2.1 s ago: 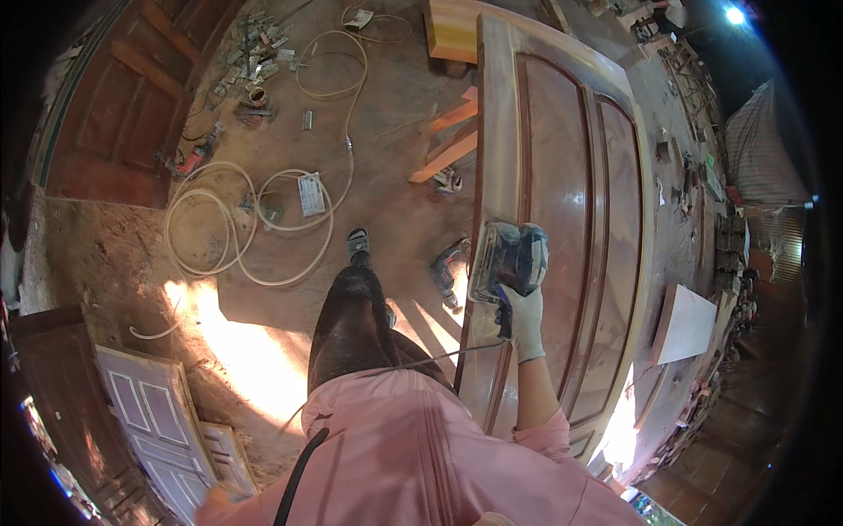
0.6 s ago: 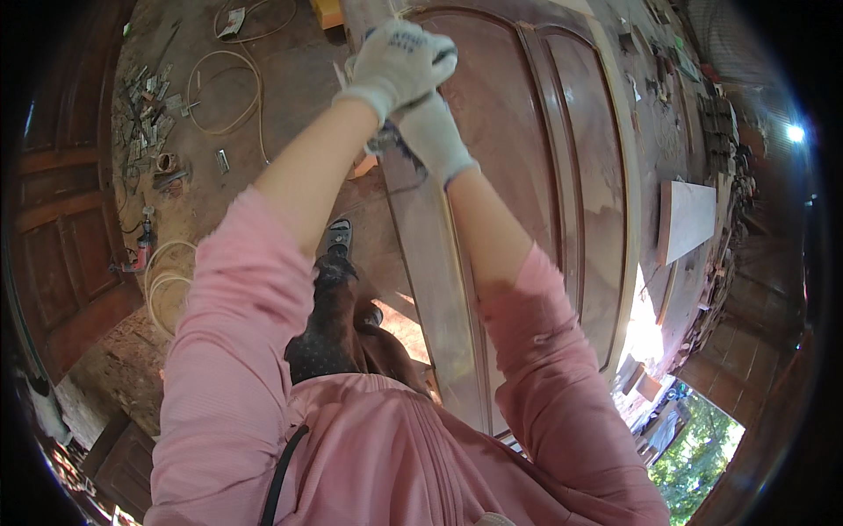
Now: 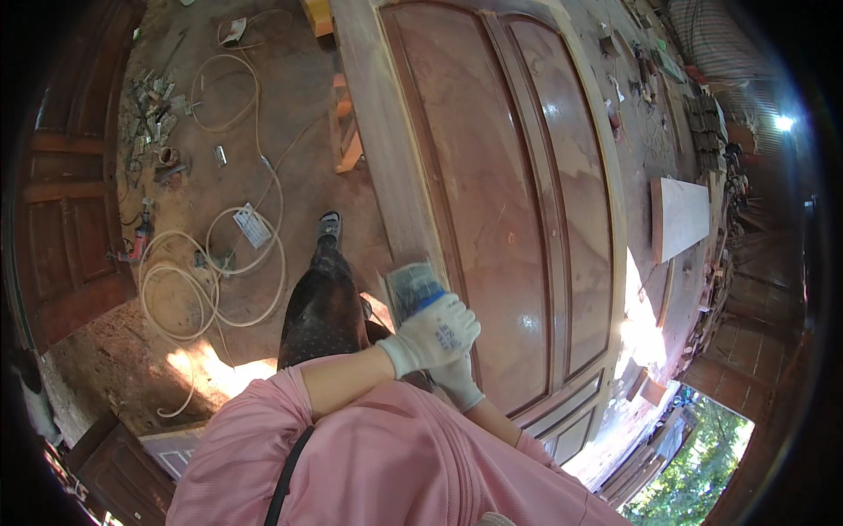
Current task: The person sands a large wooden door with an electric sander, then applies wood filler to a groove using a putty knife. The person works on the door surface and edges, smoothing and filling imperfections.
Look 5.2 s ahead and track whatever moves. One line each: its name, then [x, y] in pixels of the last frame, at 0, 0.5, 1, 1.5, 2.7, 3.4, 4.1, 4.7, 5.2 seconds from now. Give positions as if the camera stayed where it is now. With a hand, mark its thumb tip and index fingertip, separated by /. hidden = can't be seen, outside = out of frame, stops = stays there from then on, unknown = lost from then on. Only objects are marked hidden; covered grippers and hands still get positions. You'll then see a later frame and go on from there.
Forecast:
blue electric sander: [419, 297] [387, 121] [451, 294] [401, 113] [416, 258] [384, 190] [428, 336] [412, 301] [446, 320]
left hand: [468, 339]/[463, 329] [449, 100]/[442, 98] [500, 338]/[495, 333] [471, 115]/[461, 112] [473, 296]/[467, 290] [439, 153]/[436, 144] [475, 376]/[471, 365] [468, 330]/[461, 321] [491, 363]/[485, 354]
right hand: [419, 348]/[430, 321] [391, 143]/[393, 129] [450, 344]/[457, 319] [417, 151]/[418, 127] [420, 320]/[431, 294] [386, 200]/[405, 175] [429, 383]/[437, 359] [419, 344]/[428, 320] [445, 369]/[451, 348]

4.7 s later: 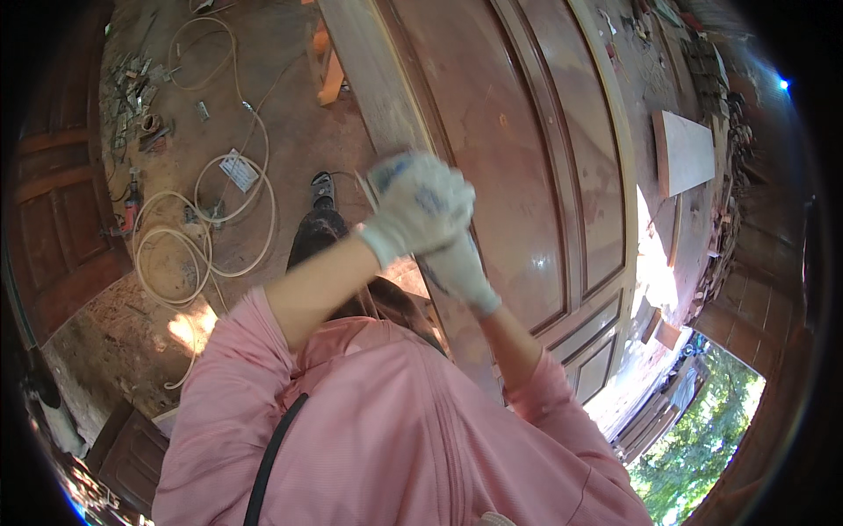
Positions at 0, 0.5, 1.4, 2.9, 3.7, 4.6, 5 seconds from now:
blue electric sander: [398, 191] [440, 216] [390, 57] [408, 116] outside [356, 53] [390, 145]
left hand: [463, 210]/[455, 202] [497, 256]/[488, 247] [432, 6]/[429, 5] [453, 67]/[449, 65] outside outside [435, 91]/[430, 87]
right hand: [412, 245]/[421, 218] [446, 279]/[451, 253] [393, 58]/[410, 44] [412, 120]/[430, 100] outside [352, 48]/[376, 39] [392, 144]/[411, 123]

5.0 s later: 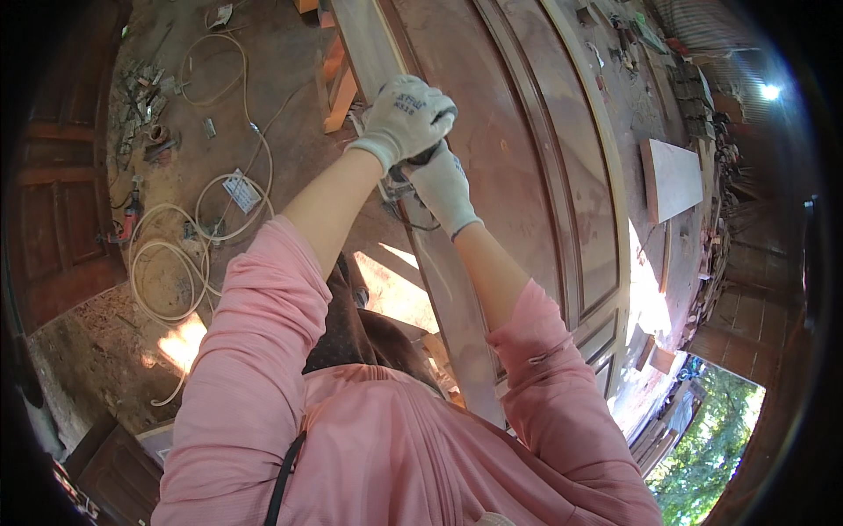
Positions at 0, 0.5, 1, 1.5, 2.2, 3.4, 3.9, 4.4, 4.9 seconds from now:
blue electric sander: [402, 164] [393, 146] [356, 44] outside [355, 29] [443, 297] [398, 151] [437, 237] [460, 370]
left hand: [446, 114]/[441, 111] [435, 94]/[433, 91] outside outside outside [496, 331]/[493, 325] [445, 105]/[440, 101] [496, 247]/[493, 240] [496, 417]/[492, 408]
right hand: [403, 164]/[420, 146] [395, 148]/[413, 131] [360, 38]/[374, 30] outside [355, 25]/[374, 21] [446, 344]/[456, 330] [398, 147]/[420, 138] [439, 274]/[463, 251] [457, 407]/[464, 399]

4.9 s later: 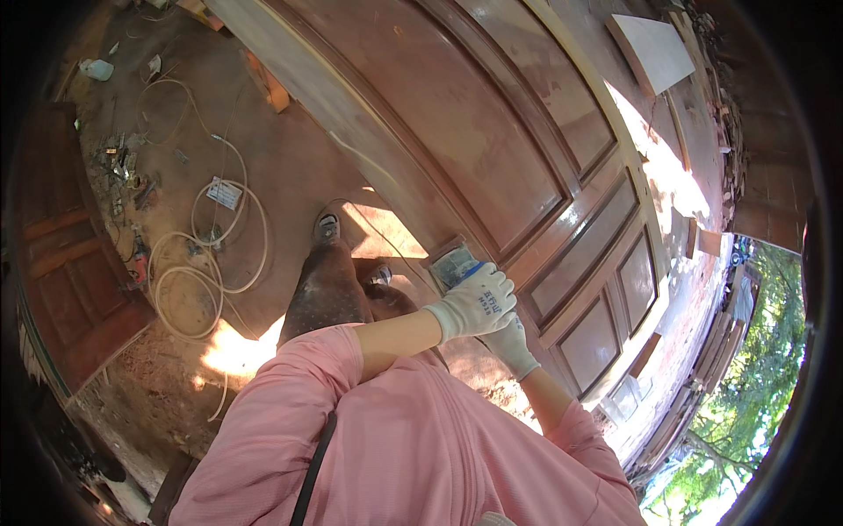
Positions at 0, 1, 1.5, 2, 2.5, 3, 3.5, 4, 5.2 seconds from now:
blue electric sander: [457, 274] [375, 185] [480, 294] [399, 171] [377, 118] [471, 233] [418, 220] [334, 125] [462, 237]
left hand: [508, 314]/[500, 304] [409, 152]/[401, 148] [529, 330]/[521, 324] [452, 150]/[439, 149] [407, 60]/[396, 63] [529, 230]/[516, 229] [461, 206]/[449, 203] [342, 60]/[333, 65] [400, 219]/[397, 190]
right hand: [474, 320]/[481, 310] [380, 191]/[399, 170] [485, 338]/[494, 316] [420, 195]/[429, 178] [379, 121]/[384, 105] [488, 267]/[490, 248] [426, 246]/[431, 217] [328, 124]/[338, 97] [476, 275]/[488, 237]

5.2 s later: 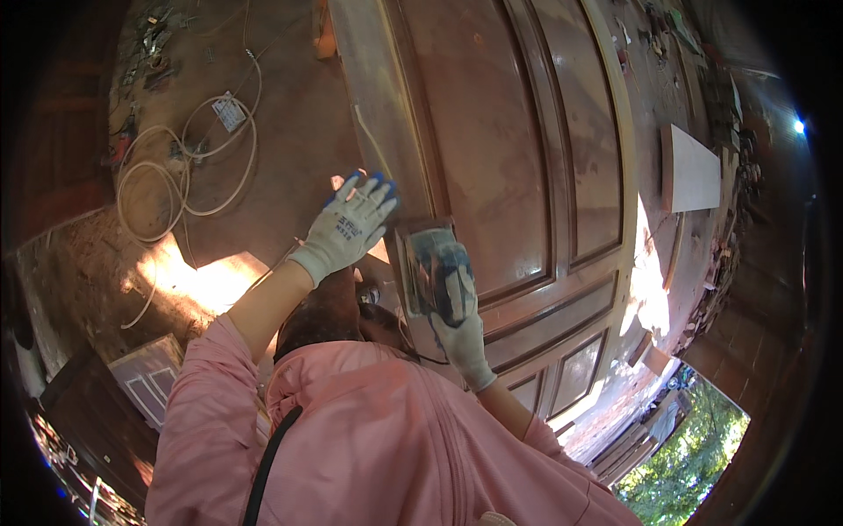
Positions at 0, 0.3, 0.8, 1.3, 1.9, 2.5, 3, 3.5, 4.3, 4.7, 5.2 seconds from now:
blue electric sander: [435, 268] [445, 282] [439, 277] [436, 270] [360, 106] [405, 224] [470, 288] [528, 215] [533, 193] [537, 193] [540, 209]
left hand: [383, 224]/[393, 194] [365, 188]/[374, 156] [375, 214]/[385, 182] [382, 181]/[376, 147] [427, 72]/[415, 70] [474, 224]/[463, 221] [489, 286]/[500, 263] [402, 264]/[423, 232] [347, 144]/[346, 105] [389, 232]/[402, 198] [394, 214]/[399, 183]
right hand: [432, 311]/[459, 279] [433, 327]/[458, 300] [427, 324]/[456, 295] [425, 313]/[456, 279] [368, 136]/[385, 108] [419, 258]/[426, 244] [459, 292]/[475, 283] [512, 226]/[523, 221] [521, 211]/[532, 215] [520, 212]/[549, 219] [466, 369]/[494, 378]

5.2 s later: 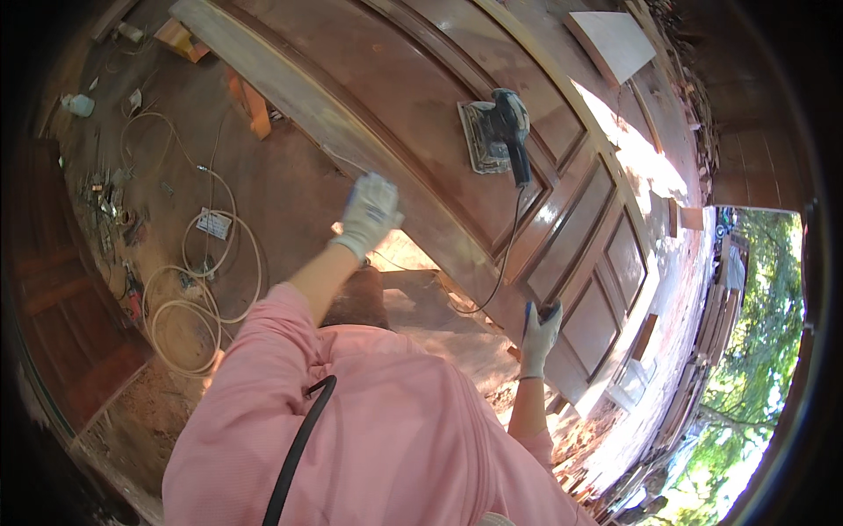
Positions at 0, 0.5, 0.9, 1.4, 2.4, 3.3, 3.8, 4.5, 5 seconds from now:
left hand: [399, 215]/[388, 189] [294, 222]/[278, 211] [207, 338]/[206, 343] [146, 265]/[152, 264] [238, 368]/[238, 364] [134, 160]/[140, 158] [87, 194]/[93, 197] [66, 172]/[73, 173] [92, 177]/[98, 185]
right hand: [530, 302]/[558, 297] [446, 375]/[465, 362] [406, 250]/[435, 218] [338, 187]/[361, 141] [372, 259]/[379, 217] [346, 194]/[370, 178] [390, 221]/[421, 214] [216, 54]/[246, 30] [218, 55]/[259, 34]

